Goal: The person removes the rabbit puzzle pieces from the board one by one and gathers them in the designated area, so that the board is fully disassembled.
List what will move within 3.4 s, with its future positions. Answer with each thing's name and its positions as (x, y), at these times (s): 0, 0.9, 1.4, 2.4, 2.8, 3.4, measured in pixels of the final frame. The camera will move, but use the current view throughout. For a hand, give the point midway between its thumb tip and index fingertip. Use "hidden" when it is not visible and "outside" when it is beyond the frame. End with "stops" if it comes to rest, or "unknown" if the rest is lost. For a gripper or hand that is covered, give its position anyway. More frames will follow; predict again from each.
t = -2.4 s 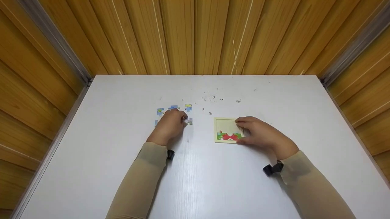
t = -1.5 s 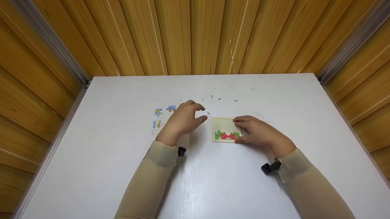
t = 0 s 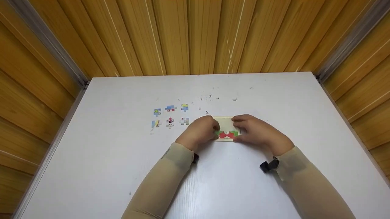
green corner puzzle piece with red patch: (218, 134) (217, 134) (217, 133) (217, 132) (216, 130) (204, 124)
left hand: (221, 136) (221, 135) (221, 135) (221, 135) (222, 131) (208, 122)

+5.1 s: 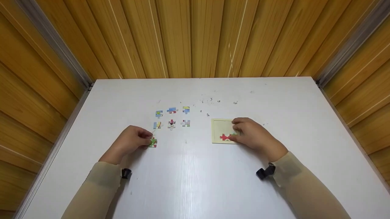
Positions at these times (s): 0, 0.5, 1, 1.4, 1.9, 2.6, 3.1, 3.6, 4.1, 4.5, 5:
left hand: (156, 142) (157, 141) (157, 143) (168, 137) (208, 129) (227, 134) (228, 138) (230, 140) stops

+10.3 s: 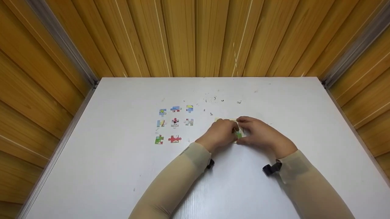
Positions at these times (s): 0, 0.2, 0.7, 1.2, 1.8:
green corner puzzle piece with red edge: (238, 136) (238, 135) (238, 134) (235, 135) (218, 133)
left hand: (241, 136) (241, 136) (240, 138) (236, 137) (221, 135)

